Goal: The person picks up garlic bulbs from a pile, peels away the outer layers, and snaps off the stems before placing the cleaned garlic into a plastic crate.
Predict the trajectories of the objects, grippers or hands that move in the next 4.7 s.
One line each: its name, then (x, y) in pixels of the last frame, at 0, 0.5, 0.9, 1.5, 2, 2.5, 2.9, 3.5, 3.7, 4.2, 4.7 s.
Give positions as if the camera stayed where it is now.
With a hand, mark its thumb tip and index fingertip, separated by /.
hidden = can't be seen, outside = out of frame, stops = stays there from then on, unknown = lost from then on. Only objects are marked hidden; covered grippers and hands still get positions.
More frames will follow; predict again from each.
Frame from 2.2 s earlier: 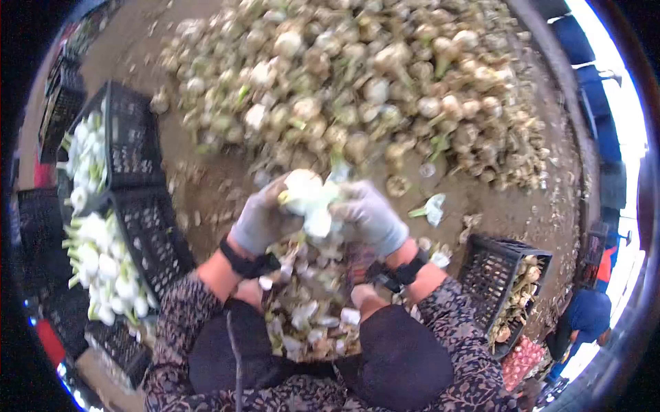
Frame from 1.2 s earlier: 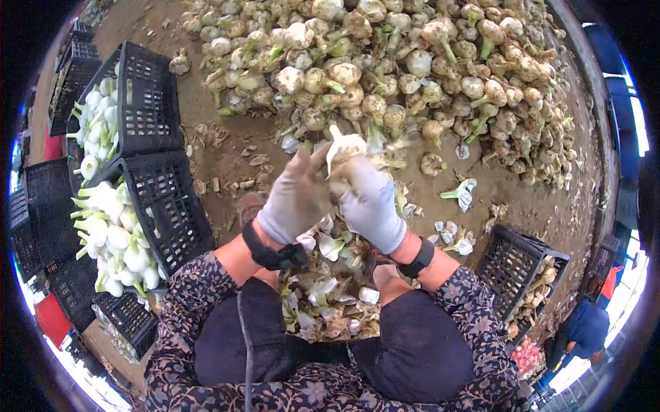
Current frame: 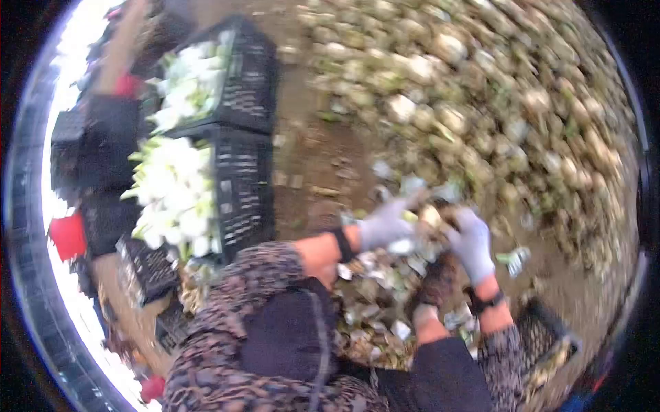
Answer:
garlic bulb: hidden hidden hidden hidden (414, 255) (411, 253) (408, 252) (404, 230) (409, 236) (388, 246) (395, 241)
garlic bulb: (430, 217) (431, 205) (422, 211) (424, 211) (430, 226) (428, 215) (428, 220) (428, 198) (423, 201) (420, 222) (424, 212)
left hand: (429, 230)/(431, 196) (442, 226)/(432, 183) (430, 228)/(425, 193) (433, 228)/(434, 187) (439, 236)/(439, 201) (438, 236)/(441, 189) (435, 215)/(446, 199) (419, 168)/(440, 192) (427, 191)/(429, 185) (420, 229)/(427, 201) (418, 222)/(422, 196)
right hand: (444, 224)/(447, 216) (449, 207)/(436, 196) (454, 225)/(443, 209) (443, 208)/(439, 204) (482, 199)/(480, 198) (443, 219)/(441, 220) (472, 217)/(466, 203) (445, 211)/(443, 204) (440, 213)/(439, 204) (443, 229)/(446, 202) (444, 218)/(444, 215)

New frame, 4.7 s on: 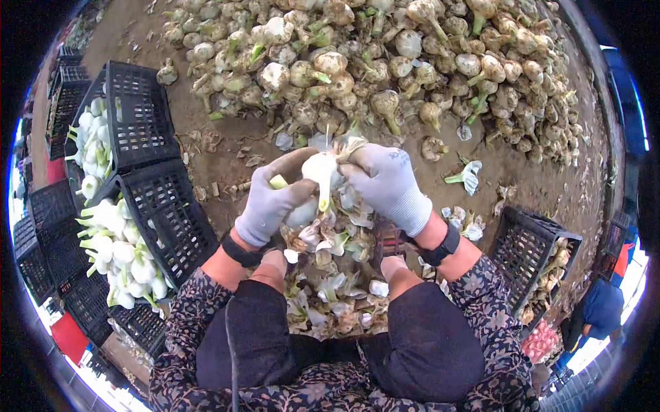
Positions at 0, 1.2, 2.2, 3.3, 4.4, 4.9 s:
garlic bulb: (301, 212) (318, 208) (296, 193) (297, 209) hidden hidden
garlic bulb: (321, 170) (324, 177) (299, 159) (310, 171) (99, 267) hidden
left hand: (314, 184)/(315, 154) (317, 163)/(326, 161) (290, 153)/(289, 144) (277, 166)/(295, 153) (80, 255)/(77, 252) (104, 270)/(101, 269)
right hand: (345, 168)/(346, 164) (339, 185)/(343, 182) (347, 213)/(351, 198) (402, 157)/(406, 152) (424, 177)/(418, 165) (423, 175)/(425, 168)

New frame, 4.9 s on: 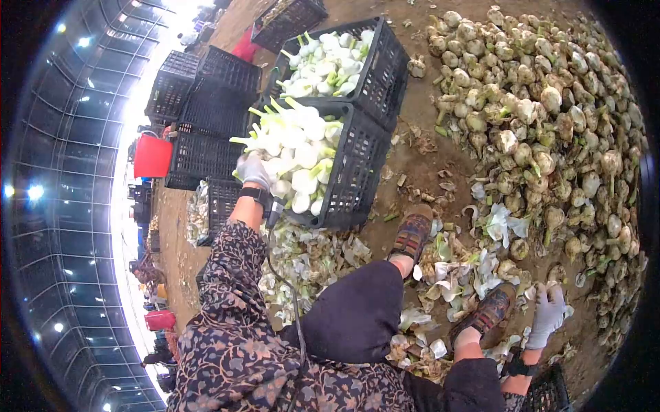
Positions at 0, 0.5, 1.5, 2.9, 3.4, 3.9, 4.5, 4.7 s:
garlic bulb: (507, 270) (507, 270) (495, 238) (505, 221) (499, 217) (498, 227) (493, 239) (490, 244)
left hand: (257, 150)/(252, 148) (501, 146)/(504, 133) (511, 252)/(516, 221) (525, 229)/(526, 210) (522, 221)/(522, 208) (513, 234)/(520, 217) (510, 245)/(513, 229) (508, 249)/(510, 234)
right hand: (542, 286)/(545, 282) (511, 279)/(524, 268) (530, 254)/(524, 240) (527, 233)/(525, 229) (522, 242)/(525, 230) (514, 270)/(519, 253) (518, 253)/(518, 252) (516, 258)/(514, 258)

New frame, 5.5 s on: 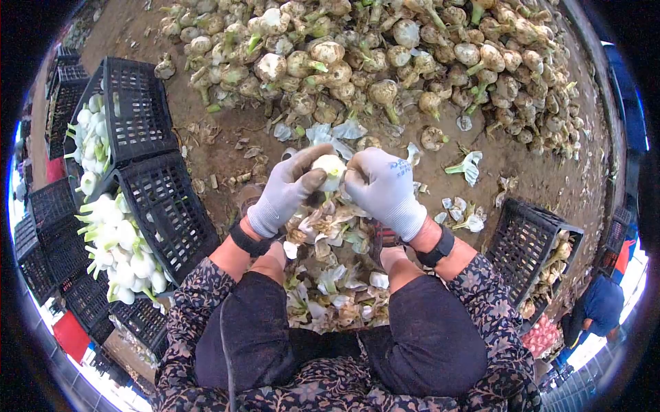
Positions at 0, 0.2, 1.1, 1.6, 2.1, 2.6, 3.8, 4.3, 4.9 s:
garlic bulb: (328, 171) (340, 156) (314, 168) (275, 170) (326, 205) hidden hidden (299, 200) (317, 187)
garlic bulb: (369, 145) (369, 145) (369, 145) (369, 145) (335, 159) (325, 157) (320, 161) (318, 160) (319, 141)
left hand: (325, 172)/(328, 147) (328, 173)/(329, 138) (289, 146)/(305, 129) (268, 151)/(276, 133) (342, 176)/(336, 143) (339, 173)/(320, 132) (332, 171)/(321, 132) (299, 154)/(325, 145) (301, 126)/(327, 131)
right hand: (351, 171)/(355, 170) (351, 172)/(355, 170) (327, 189)/(340, 165) (373, 192)/(379, 180) (360, 149)/(353, 142) (352, 159)/(339, 158) (339, 155)/(332, 156) (353, 151)/(342, 149) (339, 155)/(339, 149)

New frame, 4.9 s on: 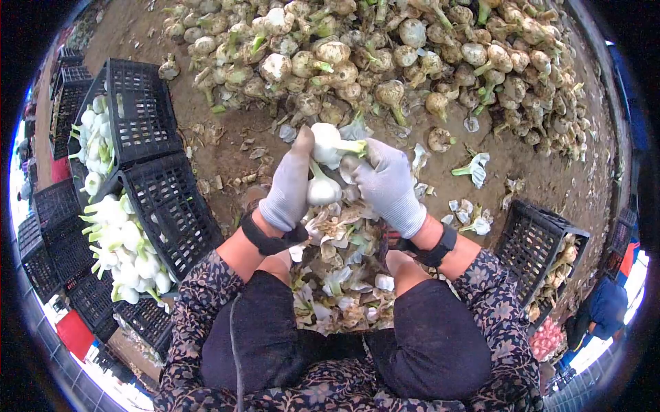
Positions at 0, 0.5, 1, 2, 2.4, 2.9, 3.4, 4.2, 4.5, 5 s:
garlic bulb: (323, 191) (311, 204) (316, 229) hidden hidden (73, 174) hidden hidden hidden hidden
garlic bulb: (325, 143) (331, 170) (348, 206) (351, 178) (336, 178) (81, 154) hidden hidden hidden hidden
garlic bulb: (440, 140) (440, 140) (440, 140) (440, 140) (440, 140) (440, 141) (405, 146) (331, 157) (326, 159) (334, 161)
left hand: (306, 129)/(332, 133) (322, 162)/(340, 154) (342, 215)/(345, 161) (362, 204)/(353, 164) (350, 200)/(342, 160) (73, 169)/(83, 137) (341, 169)/(328, 123) (348, 174)/(330, 131) (344, 175)/(324, 134) (350, 176)/(333, 132)
right hand: (345, 157)/(345, 152) (362, 145)/(362, 138) (386, 150)/(388, 144) (366, 161)/(364, 156) (373, 141)/(364, 152) (449, 158)/(449, 129) (424, 137)/(422, 132) (364, 161)/(356, 156) (374, 163)/(365, 142) (367, 157)/(349, 146)

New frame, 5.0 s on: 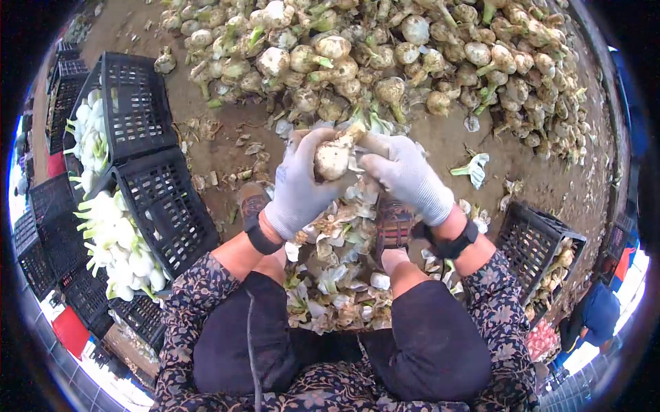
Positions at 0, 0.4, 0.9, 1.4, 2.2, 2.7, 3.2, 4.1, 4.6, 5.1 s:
garlic bulb: (332, 160) (338, 161) (340, 151) (336, 151) (317, 144) (309, 143) (305, 136) (315, 169) (312, 170) (318, 159)
left hand: (348, 175)/(332, 130) (352, 173)/(336, 121) (318, 130)/(348, 131) (339, 157)/(326, 106) (339, 147)/(324, 121) (322, 151)/(315, 126) (317, 151)/(314, 112) (331, 192)/(324, 123) (324, 182)/(315, 117) (316, 150)/(319, 129)
right hand: (366, 157)/(348, 145) (357, 156)/(350, 151) (367, 149)/(361, 151) (355, 145)/(345, 139) (355, 148)/(345, 131) (356, 133)/(350, 126) (355, 132)/(353, 109) (356, 147)/(346, 137) (332, 172)/(338, 164) (335, 175)/(337, 172)

